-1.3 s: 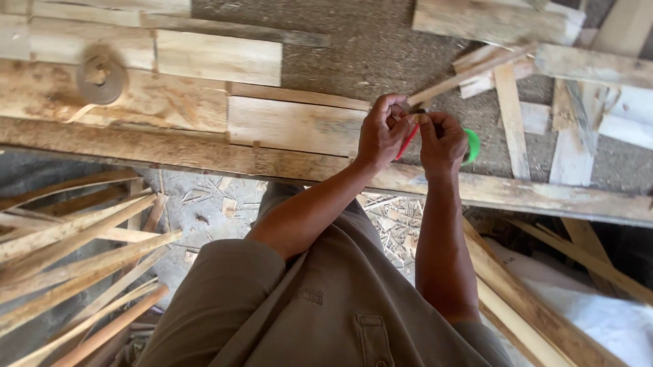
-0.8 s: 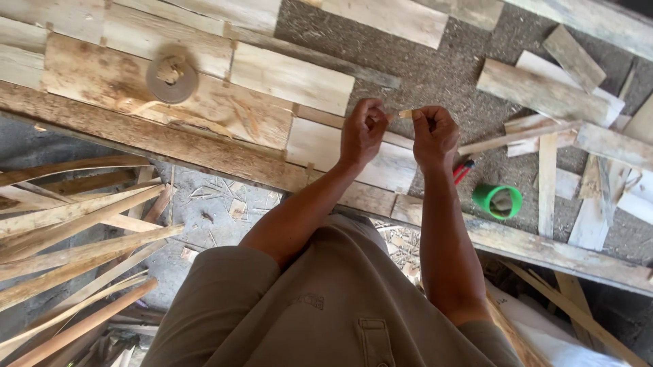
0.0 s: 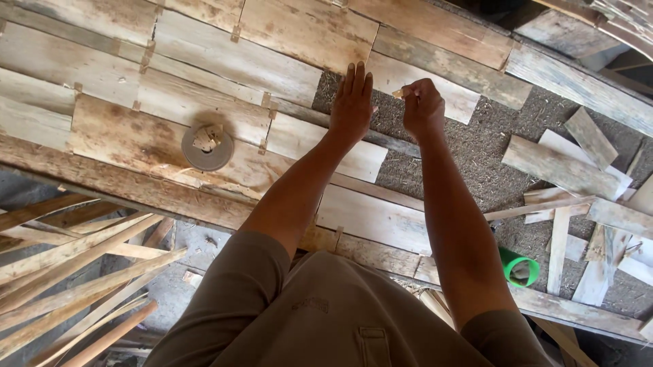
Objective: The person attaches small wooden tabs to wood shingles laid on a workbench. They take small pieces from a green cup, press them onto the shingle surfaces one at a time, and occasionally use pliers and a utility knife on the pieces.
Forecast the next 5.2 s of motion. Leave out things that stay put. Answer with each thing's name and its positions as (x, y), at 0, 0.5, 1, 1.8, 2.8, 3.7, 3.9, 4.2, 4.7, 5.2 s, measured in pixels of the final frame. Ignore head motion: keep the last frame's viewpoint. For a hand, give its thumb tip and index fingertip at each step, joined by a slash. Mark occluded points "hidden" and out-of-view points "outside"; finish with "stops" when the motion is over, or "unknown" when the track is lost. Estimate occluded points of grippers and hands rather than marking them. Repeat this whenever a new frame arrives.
small tan tab (tape-like strip): (400, 93) (402, 92) (391, 77) (373, 53) (373, 53) (374, 49) (374, 47) (371, 53) (370, 61) (375, 50)
left hand: (376, 108)/(369, 72) (380, 101)/(368, 64) (376, 90)/(367, 67) (377, 87)/(367, 64) (375, 87)/(369, 77) (377, 89)/(369, 75) (377, 88)/(370, 76) (379, 89)/(369, 65) (377, 88)/(369, 62) (372, 90)/(369, 81)
right hand: (408, 88)/(411, 89) (409, 86)/(410, 88) (406, 86)/(410, 87) (376, 46)/(381, 46) (374, 48)/(380, 47) (376, 38)/(384, 35) (372, 37)/(387, 38) (372, 45)/(386, 43) (376, 55)/(385, 37) (384, 35)/(387, 37)

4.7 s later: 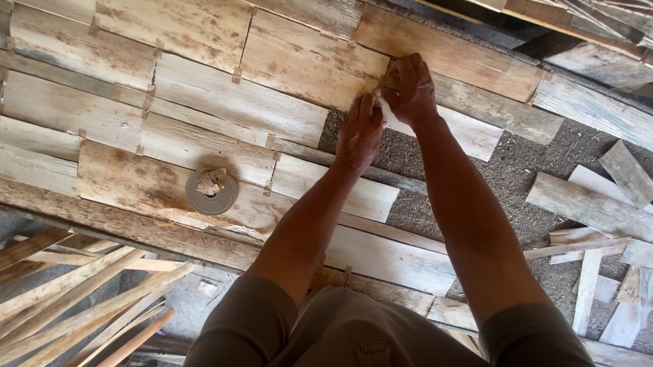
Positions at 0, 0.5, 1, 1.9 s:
small tan tab (tape-like strip): (377, 95) (383, 81) (376, 94) (377, 89)
left hand: (384, 122)/(376, 96) (379, 123)/(376, 114) (382, 121)/(374, 98) (380, 119)/(376, 103)
right hand: (385, 89)/(394, 72) (394, 64)/(397, 67) (374, 90)/(394, 66) (377, 76)/(396, 66)

